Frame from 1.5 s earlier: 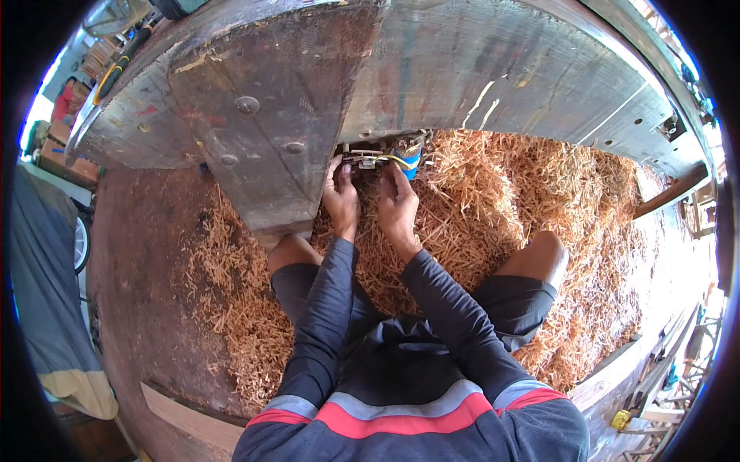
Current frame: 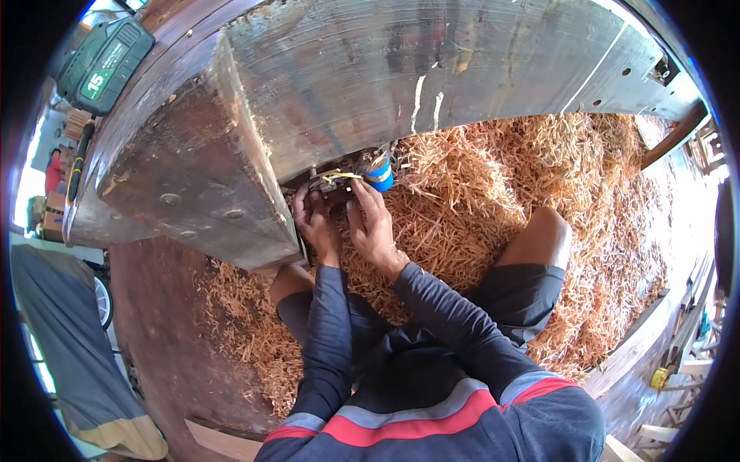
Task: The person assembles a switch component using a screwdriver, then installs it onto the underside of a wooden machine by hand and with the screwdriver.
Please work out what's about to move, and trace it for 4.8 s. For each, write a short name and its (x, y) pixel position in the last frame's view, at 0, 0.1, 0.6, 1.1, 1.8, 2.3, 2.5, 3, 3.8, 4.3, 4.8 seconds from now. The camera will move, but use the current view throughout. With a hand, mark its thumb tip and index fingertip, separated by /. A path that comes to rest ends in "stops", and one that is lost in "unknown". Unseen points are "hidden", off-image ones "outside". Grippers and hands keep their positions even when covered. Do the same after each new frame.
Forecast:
metal switch component with yellow wire: (331, 185) (330, 187) (333, 184) (331, 181) (336, 177) (333, 177) (336, 174) (334, 179) (338, 177) (341, 170) (337, 176)
right hand: (355, 206)/(357, 180) (355, 210)/(359, 184) (352, 210)/(360, 180) (352, 213)/(357, 179) (350, 178)/(346, 177) (351, 178)/(346, 183) (351, 176)/(347, 180) (357, 176)/(345, 179) (357, 173)/(349, 178) (355, 171)/(346, 180) (356, 191)/(355, 187)

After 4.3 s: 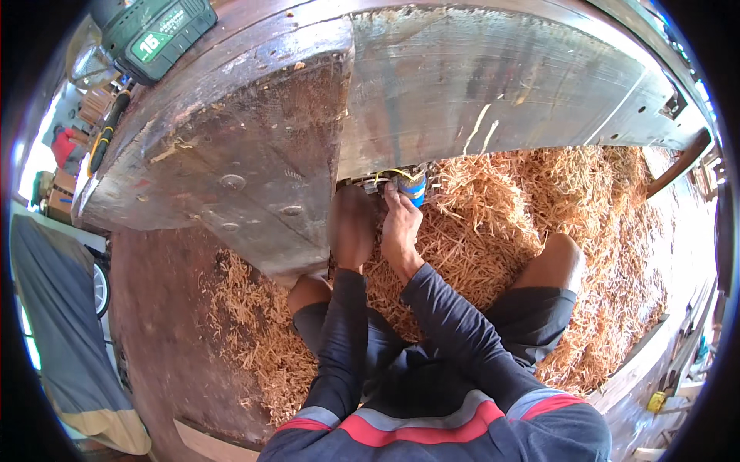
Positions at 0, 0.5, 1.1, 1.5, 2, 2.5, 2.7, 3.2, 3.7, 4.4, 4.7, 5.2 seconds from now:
left hand: (346, 197)/(354, 196) (345, 194)/(352, 193) (347, 187)/(353, 189) (353, 193)/(348, 182) (350, 192)/(344, 179) (341, 196)/(348, 194) (339, 194)/(349, 193) (339, 191)/(343, 188) (343, 195)/(349, 194) stops
right hand: (390, 187)/(380, 195) (390, 207)/(386, 203) (425, 262)/(423, 259) (411, 290)/(403, 281) (427, 292)/(424, 289) (425, 289)/(418, 283) (429, 289)/(429, 284) (429, 286)/(430, 283) (402, 245)/(399, 235) (387, 181)/(375, 181) (390, 178)/(380, 176) (388, 177)/(383, 177)

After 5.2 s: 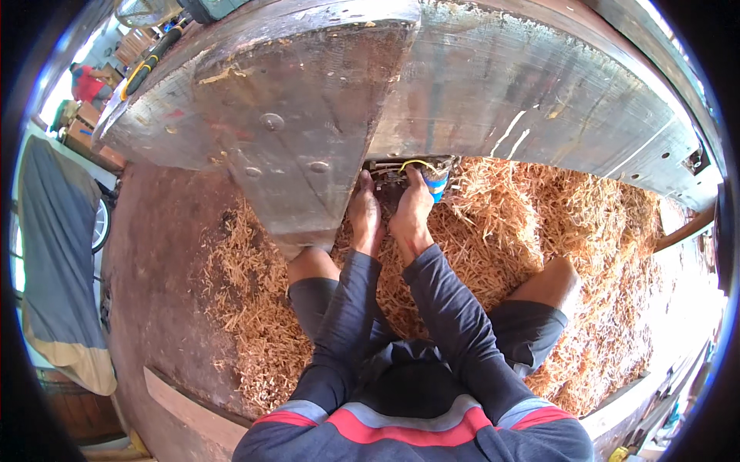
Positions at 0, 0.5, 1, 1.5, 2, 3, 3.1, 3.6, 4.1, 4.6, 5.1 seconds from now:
metal switch component with yellow wire: (388, 173) (387, 178) (382, 192) (447, 274) (422, 277) (449, 260) (457, 257) (610, 209) (644, 30) (628, 31) (633, 32)
left hand: (362, 173)/(370, 173) (360, 175)/(373, 175) (356, 184)/(377, 189) (375, 172)/(376, 175) (368, 172)/(373, 176) (367, 164)/(372, 176) (374, 192)/(380, 209) (369, 222)/(373, 221) (383, 167)/(371, 168) (374, 160)/(370, 164) (376, 170)/(379, 173)
right hand: (411, 168)/(405, 167) (410, 171)/(403, 170) (406, 193)/(395, 190) (460, 260)/(448, 262) (434, 263)/(426, 270) (465, 247)/(454, 252) (474, 245)/(463, 249) (629, 210)/(609, 194) unknown

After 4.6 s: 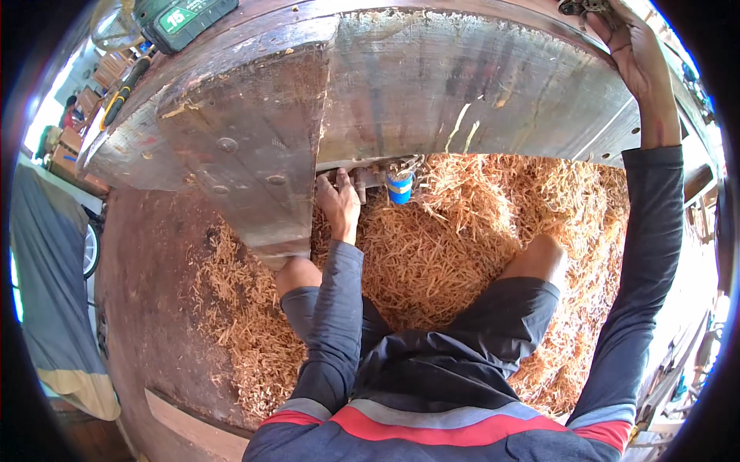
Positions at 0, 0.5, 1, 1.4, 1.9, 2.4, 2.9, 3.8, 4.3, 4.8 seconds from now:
left hand: (341, 166)/(338, 170) (345, 176)/(349, 178) (343, 177)/(344, 185) (342, 173)/(347, 175) (341, 167)/(344, 173) (354, 168)/(349, 176) (339, 168)/(339, 173) stops

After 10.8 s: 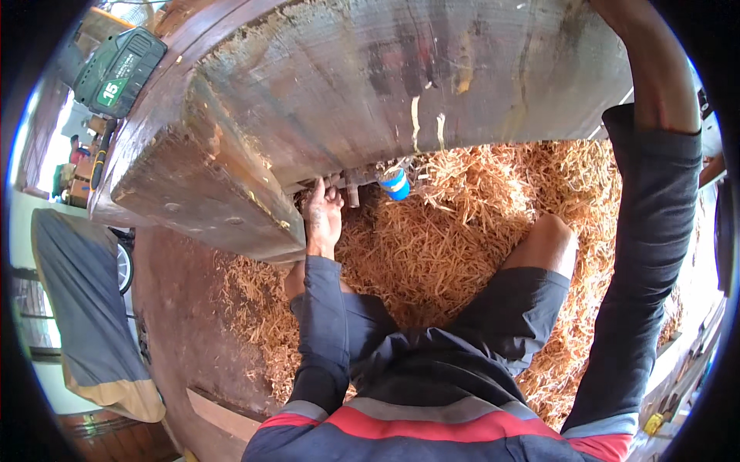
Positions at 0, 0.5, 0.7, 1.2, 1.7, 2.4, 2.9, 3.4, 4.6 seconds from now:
left hand: (319, 178)/(330, 175) (333, 173)/(333, 170) (324, 173)/(331, 175) (325, 170)/(335, 171) (327, 172)/(337, 174) (322, 183)/(332, 181) (321, 172)/(332, 170) (332, 177)/(335, 180) (349, 185)/(351, 176)

